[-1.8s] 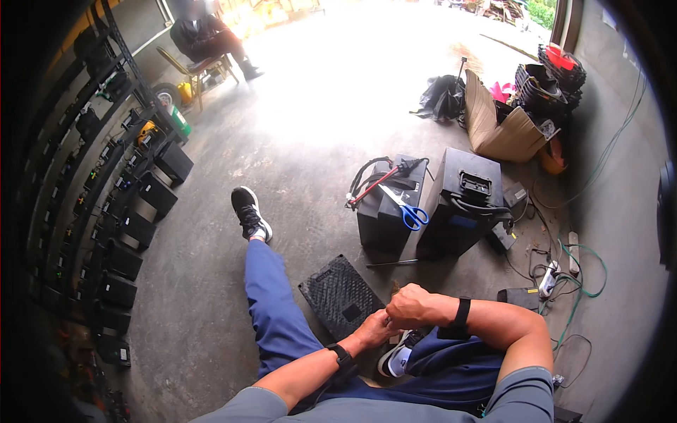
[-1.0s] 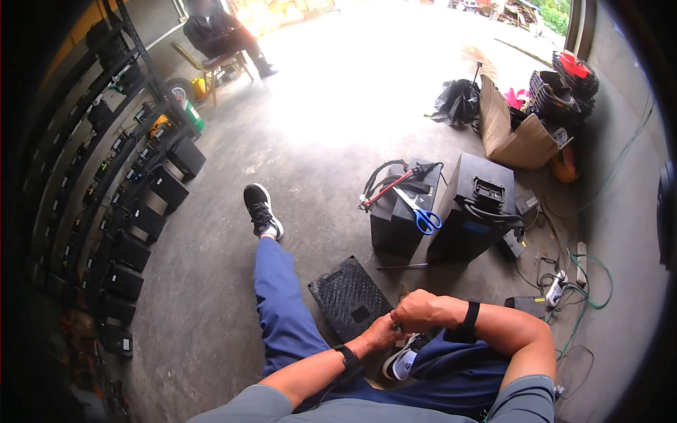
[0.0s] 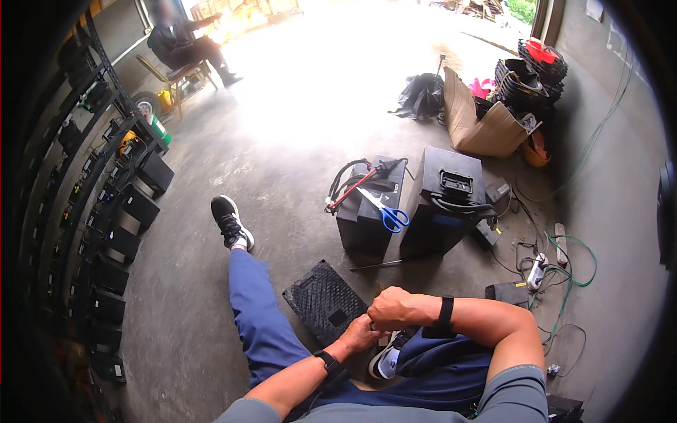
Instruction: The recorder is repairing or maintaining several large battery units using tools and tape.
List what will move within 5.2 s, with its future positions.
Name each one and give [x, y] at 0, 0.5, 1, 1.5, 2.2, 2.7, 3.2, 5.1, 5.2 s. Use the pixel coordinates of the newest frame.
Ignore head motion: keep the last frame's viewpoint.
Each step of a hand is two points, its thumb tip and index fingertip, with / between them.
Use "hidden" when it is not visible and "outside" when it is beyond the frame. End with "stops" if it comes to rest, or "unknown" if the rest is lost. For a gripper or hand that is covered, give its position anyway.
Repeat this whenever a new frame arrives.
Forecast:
left hand: [388, 334]/[385, 323] [388, 332]/[386, 320] [389, 330]/[388, 321] [387, 330]/[384, 320] [345, 320]/[339, 325] [332, 331]/[324, 342] [333, 332]/[326, 330] [312, 238]/[313, 217] [316, 233]/[316, 213]
right hand: [384, 328]/[382, 317] [386, 329]/[383, 321] [382, 329]/[380, 319] [381, 330]/[381, 319] [386, 323]/[384, 315] [388, 324]/[386, 315] [387, 321]/[385, 314] [371, 304]/[368, 296] [370, 303]/[368, 296]

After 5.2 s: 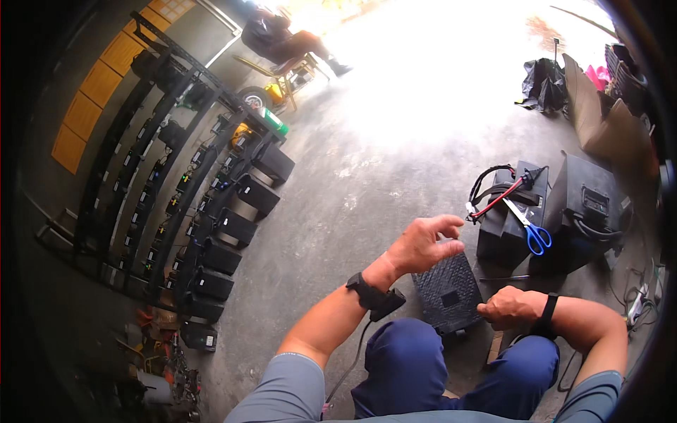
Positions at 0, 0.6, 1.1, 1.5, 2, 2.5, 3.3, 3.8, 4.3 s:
gray screwdriver with red cap: hidden hidden hidden hidden hidden [482, 293] [548, 219] [627, 206] [622, 207]
left hand: [459, 249]/[461, 227] [459, 243]/[452, 233] [461, 236]/[453, 225] [456, 231]/[452, 220] [465, 237]/[459, 226] [469, 235]/[461, 222] [470, 244]/[465, 232] stops
right hand: [492, 321]/[491, 313] [484, 313]/[489, 306] [489, 320]/[493, 306] [479, 321]/[484, 304] [482, 320]/[490, 304] [487, 317]/[491, 305] [568, 208]/[569, 205] [640, 199]/[642, 197] [634, 199]/[636, 200]

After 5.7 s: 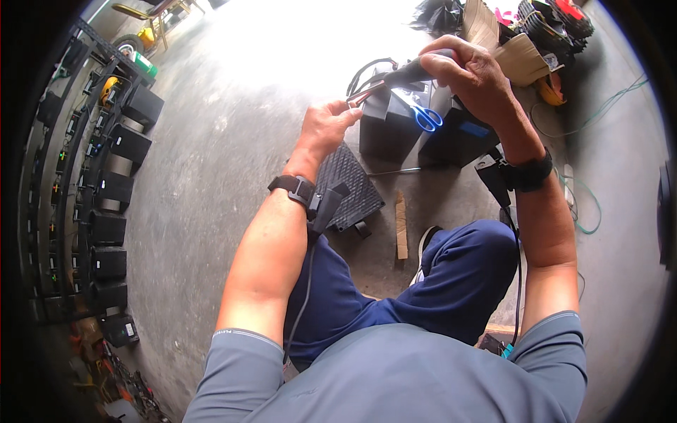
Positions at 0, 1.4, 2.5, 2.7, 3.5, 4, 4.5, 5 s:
gray screwdriver with red cap: [402, 76] [402, 96] [405, 100] [403, 104] [368, 164] [359, 192] [353, 199] [352, 203]
left hand: [359, 112]/[357, 110] [355, 120]/[348, 120] [359, 128]/[354, 126] [363, 131]/[358, 128] [328, 114]/[322, 102] [343, 109]/[334, 96] [348, 106]/[337, 94] [350, 107]/[342, 96]
right hand: [424, 62]/[423, 60] [423, 80]/[422, 80] [428, 77]/[428, 88] [421, 79]/[422, 87] [373, 150]/[381, 151] [358, 189]/[364, 179] [354, 194]/[359, 184] [350, 201]/[355, 187]

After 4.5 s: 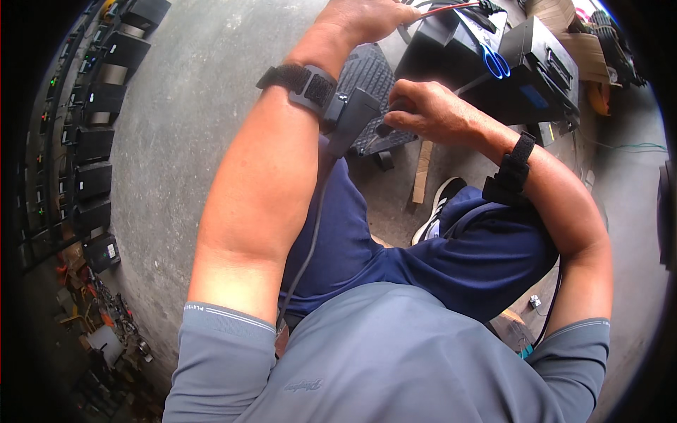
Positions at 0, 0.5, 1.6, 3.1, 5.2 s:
gray screwdriver with red cap: [389, 124] [388, 128] hidden hidden [362, 152]
left hand: [416, 14]/outside [419, 15]/[407, 2] [420, 42]/[413, 27] [433, 28]/[421, 11] [422, 29]/[411, 18]
right hand: [393, 118]/[401, 108] [387, 125]/[395, 111] [355, 161]/[350, 155] [356, 168]/[354, 155] [366, 155]/[364, 140]

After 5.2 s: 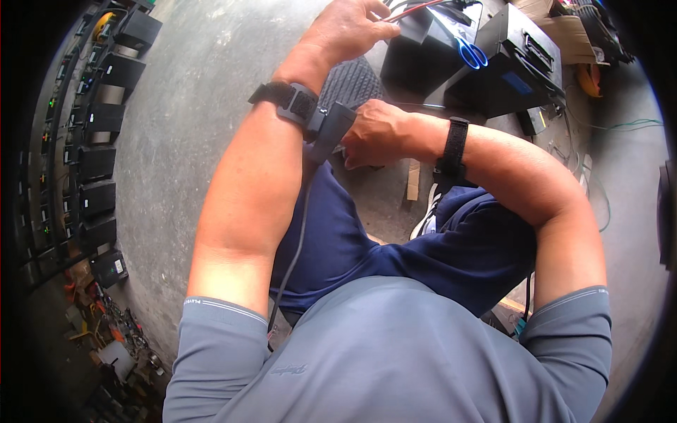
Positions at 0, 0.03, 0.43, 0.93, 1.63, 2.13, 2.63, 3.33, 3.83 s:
left hand: [394, 30]/[384, 21] [395, 31]/[385, 22] [402, 32]/[389, 19] [398, 46]/[387, 32] [394, 46]/[386, 33] [397, 46]/[390, 33] [410, 51]/[401, 36] stops
right hand: [355, 156]/[352, 142] [353, 156]/[351, 142] [348, 159]/[345, 150] [341, 160]/[346, 154] [344, 165]/[346, 155] [347, 164]/[348, 156] [349, 153]/[337, 152] [351, 154]/[339, 151] [348, 155]/[330, 149]

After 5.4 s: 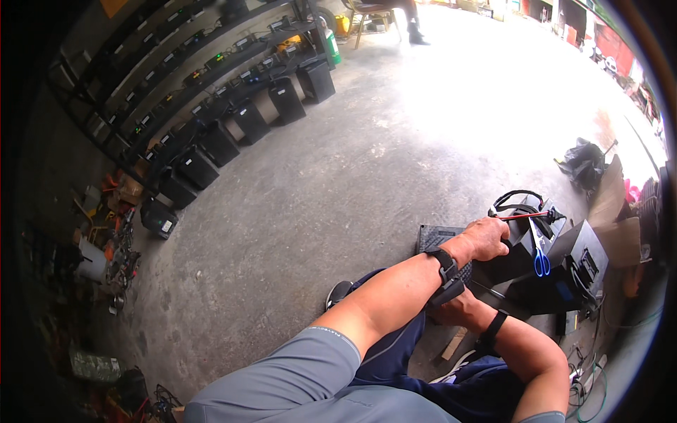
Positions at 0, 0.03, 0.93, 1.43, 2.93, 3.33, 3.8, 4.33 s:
left hand: [504, 250]/[503, 237] [504, 251]/[503, 237] [494, 254]/[493, 239] [445, 265]/[426, 250] [424, 311]/[424, 297] [423, 311]/[430, 299] [419, 312]/[430, 302] [418, 314]/[428, 305]
right hand: [429, 302]/[418, 293] [430, 303]/[419, 294] [426, 311]/[424, 298] [485, 242]/[489, 242] [517, 321]/[513, 324] [511, 329]/[508, 332] [503, 331]/[502, 331] [503, 333]/[502, 332]

